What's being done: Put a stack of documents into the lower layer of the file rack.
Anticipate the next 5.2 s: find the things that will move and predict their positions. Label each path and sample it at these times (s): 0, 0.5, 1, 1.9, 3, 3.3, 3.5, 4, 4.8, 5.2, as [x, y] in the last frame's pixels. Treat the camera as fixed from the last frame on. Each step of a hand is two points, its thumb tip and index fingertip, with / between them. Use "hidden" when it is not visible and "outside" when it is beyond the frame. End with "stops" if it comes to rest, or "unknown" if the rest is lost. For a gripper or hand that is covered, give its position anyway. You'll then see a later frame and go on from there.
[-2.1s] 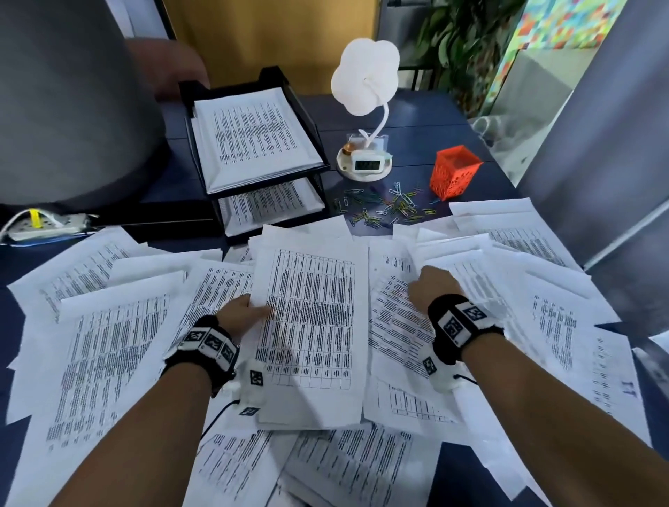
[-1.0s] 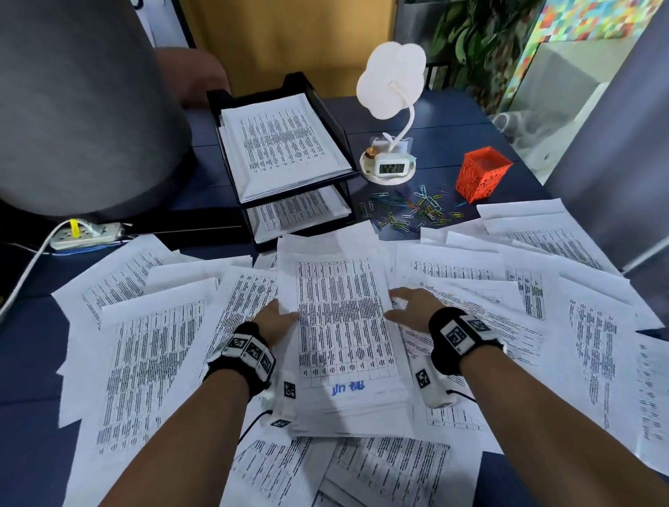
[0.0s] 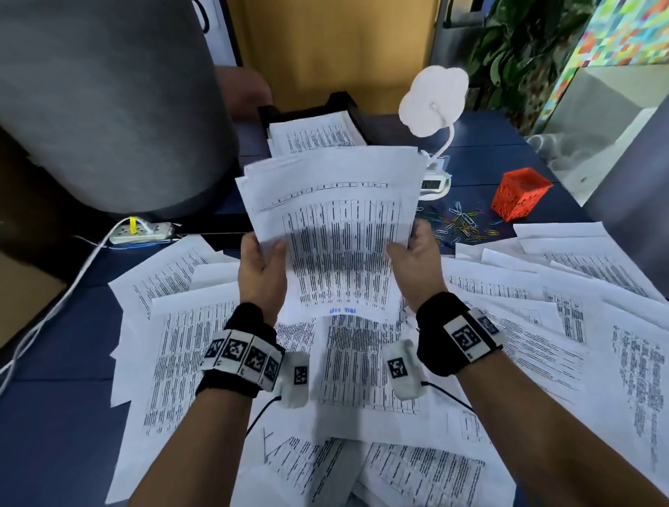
paper stack with blue handwriting: [337, 238] [336, 223] [340, 223] [344, 300] [340, 230] [338, 228] [338, 224] stops
paper stack marked HR: [528, 350] [528, 350] [528, 350] [528, 350] [528, 350] [528, 350] [528, 350] [528, 350] [466, 347] [465, 350]
left hand: [282, 243]/[279, 249] [289, 235]/[284, 225] [295, 218]/[284, 203] [305, 301]/[296, 300] [304, 259]/[302, 261] [317, 283]/[299, 267] [318, 304]/[306, 268] [318, 303]/[305, 267] [409, 335]/[400, 310] [439, 325]/[417, 306]
right hand: [390, 245]/[391, 225] [386, 236]/[389, 221] [387, 239]/[390, 219] [397, 314]/[391, 302] [386, 266]/[385, 260] [380, 244]/[384, 239] [374, 232]/[380, 226] unknown

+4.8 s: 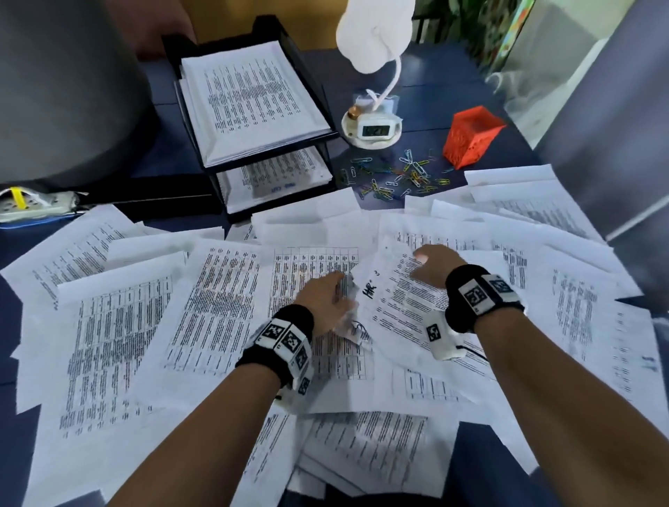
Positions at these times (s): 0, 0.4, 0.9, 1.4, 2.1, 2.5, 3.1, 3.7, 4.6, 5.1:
paper stack marked HR: [418, 303] [418, 307] [382, 316] [376, 313] [378, 327] [384, 325] [394, 323] [384, 314] [362, 307] [385, 313]
left hand: [354, 301]/[345, 275] [385, 288]/[363, 268] [319, 289]/[313, 256] [328, 283]/[310, 268] [333, 304]/[312, 274] [337, 304]/[319, 264] [345, 300]/[335, 271] [334, 296]/[302, 262] [322, 295]/[305, 279] [350, 290]/[336, 277]
right hand: [411, 272]/[415, 252] [424, 271]/[424, 252] [438, 270]/[450, 258] [397, 284]/[407, 245] [387, 295]/[399, 252] [389, 292]/[396, 249] [392, 283]/[402, 266] [402, 262]/[412, 245] [415, 272]/[415, 270] [427, 281]/[438, 264]

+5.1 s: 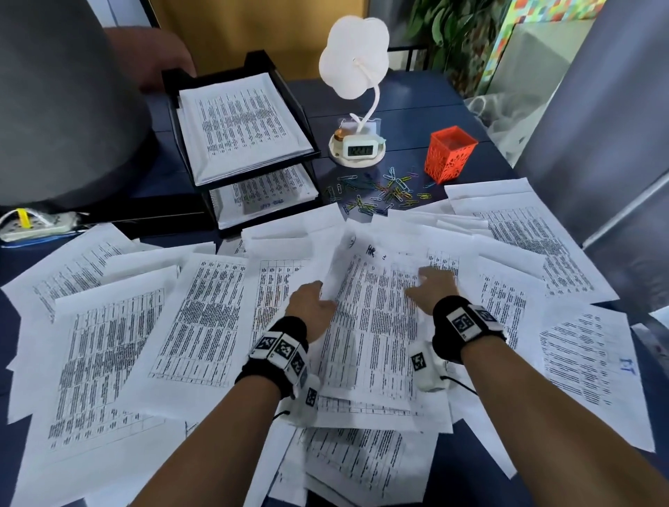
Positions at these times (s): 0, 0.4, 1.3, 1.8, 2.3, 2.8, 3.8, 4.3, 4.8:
paper stack marked HR: [371, 322] [365, 312] [308, 217] [314, 215] [310, 208] [286, 262] [259, 220] [266, 201] [262, 199]
left hand: [333, 298]/[320, 286] [331, 298]/[315, 287] [255, 224]/[236, 210] [266, 224]/[256, 213] [265, 223]/[263, 219] [244, 266]/[237, 265] [223, 262]/[217, 257] [246, 298]/[221, 263] [245, 301]/[219, 260]
right hand: [408, 288]/[420, 273] [405, 278]/[434, 270] [366, 211]/[369, 188] [372, 221]/[372, 216] [368, 228]/[360, 215] [343, 270]/[340, 266] [313, 252]/[310, 247] [312, 212]/[324, 209] [304, 196]/[306, 191]

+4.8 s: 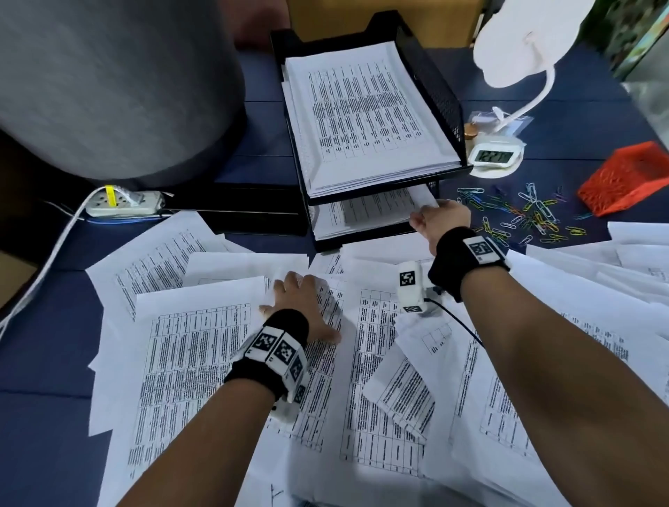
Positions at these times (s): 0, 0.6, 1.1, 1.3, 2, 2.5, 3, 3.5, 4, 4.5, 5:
paper stack marked HR: [371, 210] [384, 215] stops
stack of printed table sheets: [580, 335] [580, 335] [519, 369] [521, 368] [517, 362] [492, 359] [502, 347] [500, 356] [467, 274] [462, 224] [446, 230]
left hand: [338, 337]/[310, 276] [334, 336]/[321, 277] [441, 338]/[441, 320] [459, 351]/[444, 335] [480, 337]/[468, 334] [456, 342]/[413, 314] [466, 346]/[442, 329] [474, 344]/[438, 322] [437, 294]/[426, 289] [427, 252]/[410, 240] [406, 259]/[384, 239]
right hand: [423, 213]/[423, 204] [496, 277]/[495, 269] [588, 350]/[591, 336] [587, 362]/[624, 350] [600, 354]/[651, 346] [590, 346]/[588, 332] [629, 352]/[658, 346] [618, 350]/[612, 333] [563, 296]/[570, 285] [566, 254]/[580, 240] [546, 263]/[541, 241]

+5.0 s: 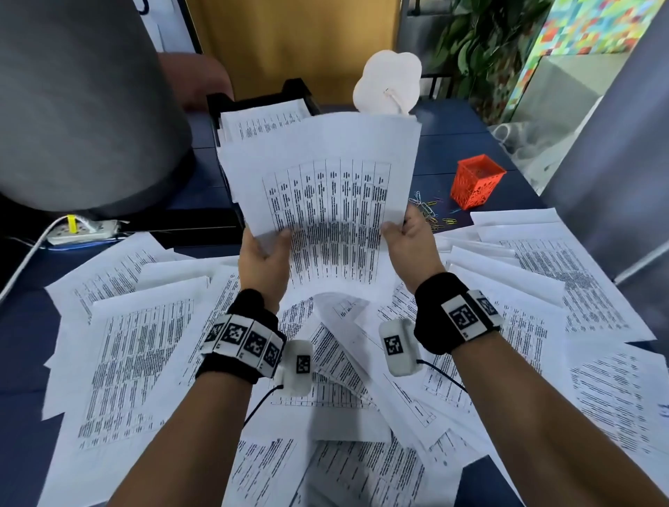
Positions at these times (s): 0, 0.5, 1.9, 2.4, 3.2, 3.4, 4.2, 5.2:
stack of printed table sheets: [326, 214] [320, 212] [292, 293] [296, 243] [287, 215] stops
stack of printed table sheets: [504, 340] [504, 340] [504, 340] [504, 340] [504, 340] [504, 340] [504, 340] [477, 347]
left hand: [287, 227]/[273, 217] [273, 204]/[254, 186] [258, 311]/[250, 302] [269, 302]/[262, 292] [274, 283]/[249, 261] [274, 303]/[256, 268] [277, 298]/[266, 262] [401, 331]/[397, 316]
right hand: [383, 224]/[379, 211] [379, 202]/[381, 191] [358, 321]/[357, 314] [350, 277]/[347, 271] [333, 227]/[344, 216] [334, 219]/[337, 214] [356, 243]/[352, 244] [478, 311]/[533, 306]

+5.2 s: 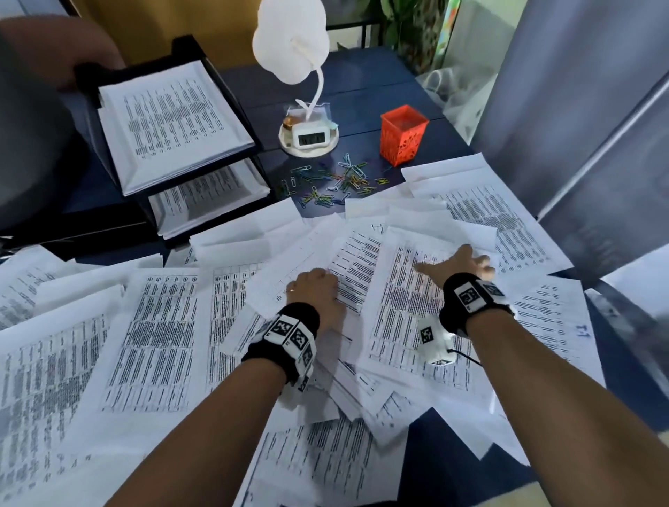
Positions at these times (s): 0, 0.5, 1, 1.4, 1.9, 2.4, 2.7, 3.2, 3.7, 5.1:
stack of printed table sheets: [418, 303] [422, 303] [369, 252] [331, 182] [318, 198] [272, 223] [261, 276] [234, 239] [208, 211] [203, 199]
left hand: [339, 303]/[335, 288] [376, 296]/[371, 295] [318, 270]/[314, 270] [276, 224]/[274, 226] [266, 202]/[260, 205] [220, 224]/[212, 213] [209, 274]/[203, 279] [198, 277]/[182, 269] [178, 259]/[175, 252] [238, 282]/[223, 258]
right hand: [413, 269]/[463, 255] [412, 265]/[463, 256] [417, 241]/[420, 235] [389, 192]/[386, 176] [371, 212]/[371, 188] [352, 258]/[346, 254] [347, 276]/[340, 269] [322, 257]/[306, 254] [280, 218]/[271, 205] [329, 217]/[326, 216]

